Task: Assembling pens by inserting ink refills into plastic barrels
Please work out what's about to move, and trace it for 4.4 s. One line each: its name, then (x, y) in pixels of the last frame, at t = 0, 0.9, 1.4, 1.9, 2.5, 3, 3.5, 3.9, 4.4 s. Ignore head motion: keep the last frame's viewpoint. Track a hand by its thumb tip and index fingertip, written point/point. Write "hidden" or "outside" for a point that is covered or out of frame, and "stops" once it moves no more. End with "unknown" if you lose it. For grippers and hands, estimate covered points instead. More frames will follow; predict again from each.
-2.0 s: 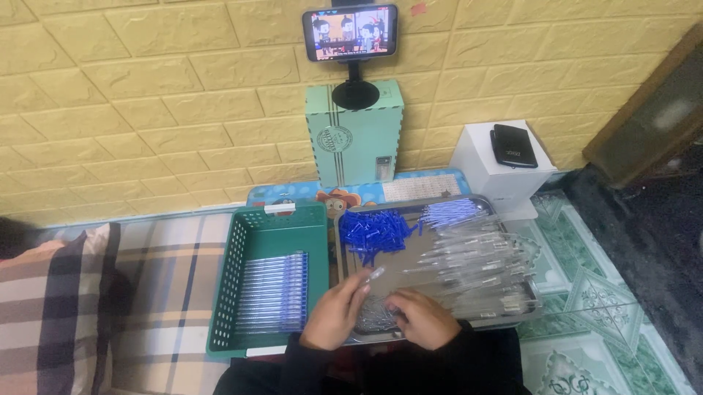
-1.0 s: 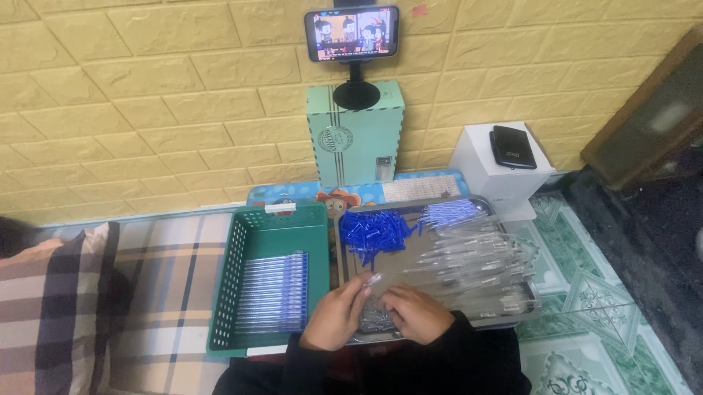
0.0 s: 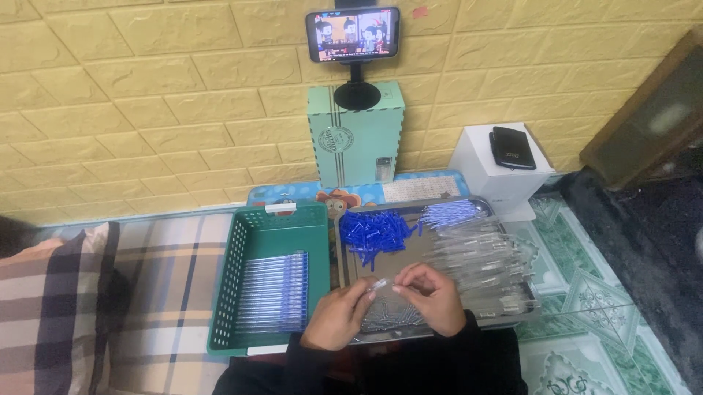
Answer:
right hand: (396, 293)/(405, 286) (401, 279)/(402, 275) (394, 279)/(385, 270) (386, 283)/(369, 273) (426, 231)/(422, 207) (458, 212)/(450, 209) (451, 214)/(449, 213) (451, 214)/(454, 217) (449, 209)/(452, 210)

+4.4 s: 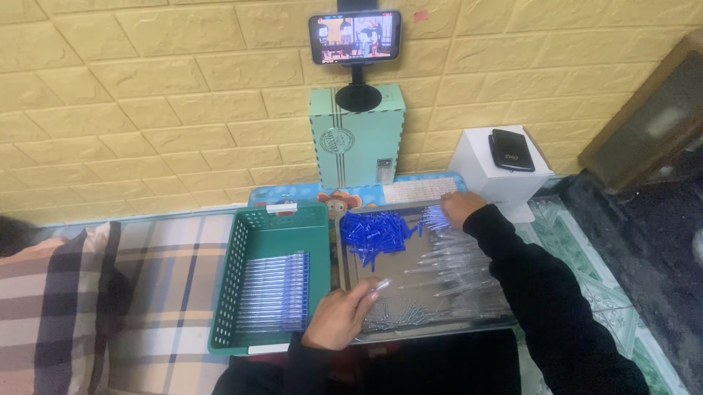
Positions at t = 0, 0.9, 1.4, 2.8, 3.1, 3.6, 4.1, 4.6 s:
blue ink refill: hidden (445, 207) (425, 257) (370, 288) stops
right hand: (447, 210)/(451, 211) (453, 213)/(457, 210) (438, 260)/(437, 257) (414, 243)/(405, 236) (406, 245)/(408, 239) (408, 243)/(407, 238) (406, 243)/(406, 242) (404, 237)/(402, 237)

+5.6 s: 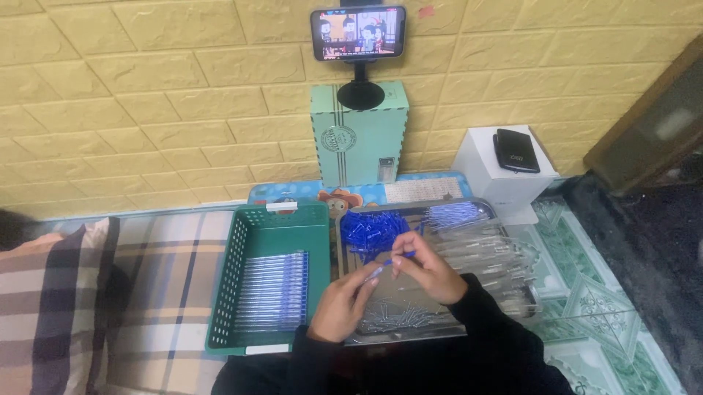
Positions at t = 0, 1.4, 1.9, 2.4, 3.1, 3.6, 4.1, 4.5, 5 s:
clear plastic pen barrel: (371, 276) (376, 281) (373, 282) (295, 303) (277, 334) (277, 333) (277, 334) (279, 333) hidden
blue plastic pen clicker: (400, 258) (388, 276) (388, 277) (315, 301) hidden hidden hidden hidden hidden
left hand: (373, 286)/(378, 267) (377, 292)/(379, 280) (372, 292)/(374, 281) (284, 315)/(294, 300) (268, 331)/(270, 339) (263, 332)/(262, 329) (263, 328)/(259, 325) (258, 326)/(260, 320) (284, 339)/(269, 319)
right hand: (397, 261)/(393, 251) (385, 287)/(369, 257) (399, 274)/(380, 253) (401, 288)/(384, 262) (412, 294)/(396, 271) (418, 296)/(405, 276) (421, 296)/(409, 281) (427, 297)/(417, 283) (434, 294)/(422, 281)

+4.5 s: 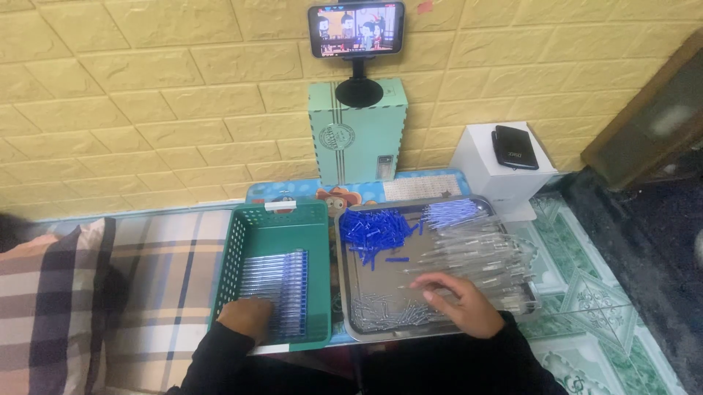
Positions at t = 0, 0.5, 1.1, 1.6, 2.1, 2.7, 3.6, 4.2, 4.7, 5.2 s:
clear plastic pen barrel: hidden hidden hidden hidden hidden hidden (371, 261) (347, 277) (359, 283) (359, 286)
small metal spring: hidden hidden hidden hidden hidden hidden hidden (411, 277) (407, 284) (382, 276)
left hand: (256, 327)/(258, 321) (283, 341)/(268, 320) (269, 321)/(266, 313) (268, 318)/(262, 315) (368, 283)/(368, 272) (434, 288)/(432, 276) (364, 278)/(367, 264) (351, 284)/(353, 271) (357, 292)/(362, 274) (357, 295)/(356, 285)
right hand: (427, 298)/(416, 284) (434, 295)/(422, 281) (451, 291)/(440, 275) (474, 283)/(462, 270) (473, 275)/(462, 263) (474, 276)/(464, 263) (425, 289)/(425, 284) (416, 284)/(421, 282) (413, 290)/(419, 289) (395, 281)/(389, 265)

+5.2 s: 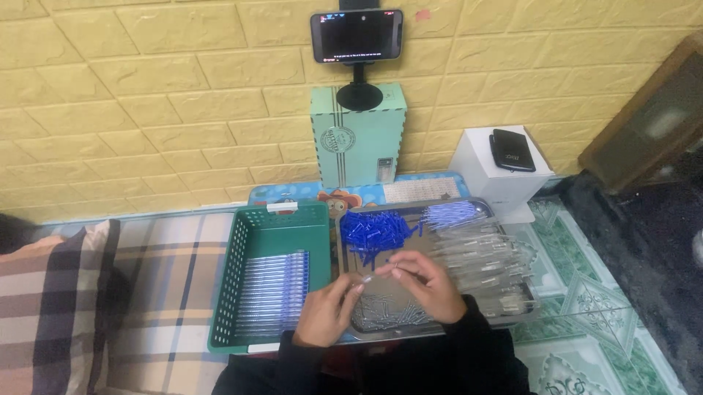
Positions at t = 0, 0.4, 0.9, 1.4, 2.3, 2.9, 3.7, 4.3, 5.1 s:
small metal spring: (383, 272) (378, 277) (370, 279) hidden hidden hidden hidden hidden hidden
blue ink refill: hidden hidden hidden hidden hidden hidden hidden (437, 233) (387, 279)
right hand: (396, 276)/(390, 261) (386, 280)/(387, 271) (377, 284)/(375, 267) (402, 269)/(396, 247) (447, 220)/(444, 217) (446, 218)/(443, 220) (446, 215)/(444, 212) (433, 238)/(431, 238) (391, 284)/(386, 281)

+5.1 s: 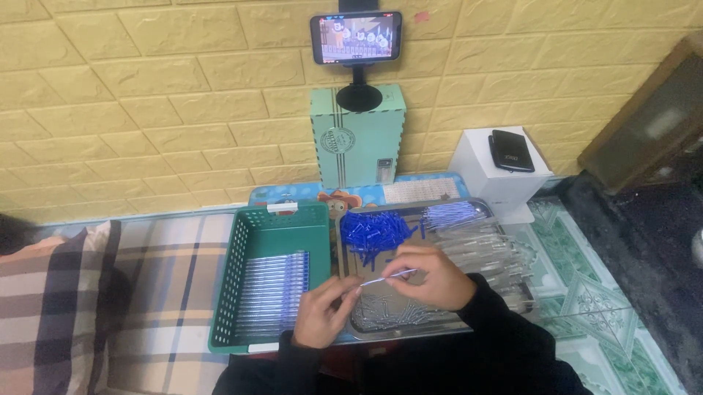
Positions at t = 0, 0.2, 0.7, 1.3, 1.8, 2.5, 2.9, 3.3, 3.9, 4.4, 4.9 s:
blue plastic pen clicker: (396, 260) (396, 260) (396, 260) (396, 260) (396, 260) (390, 258) (383, 257) (373, 274) (368, 276) (366, 277) (362, 278)
blue ink refill: (387, 278) (384, 279) (368, 284) (353, 291) (352, 290) (351, 290) (350, 287) hidden hidden hidden hidden
right hand: (391, 283)/(386, 279) (388, 284)/(383, 278) (386, 288)/(374, 265) (397, 265)/(389, 247) (402, 253)/(401, 250) (396, 261)/(398, 257) (388, 262)/(381, 257) (380, 275)/(371, 273) (376, 279)/(368, 275) (375, 278)/(367, 275) (371, 276)/(356, 259)

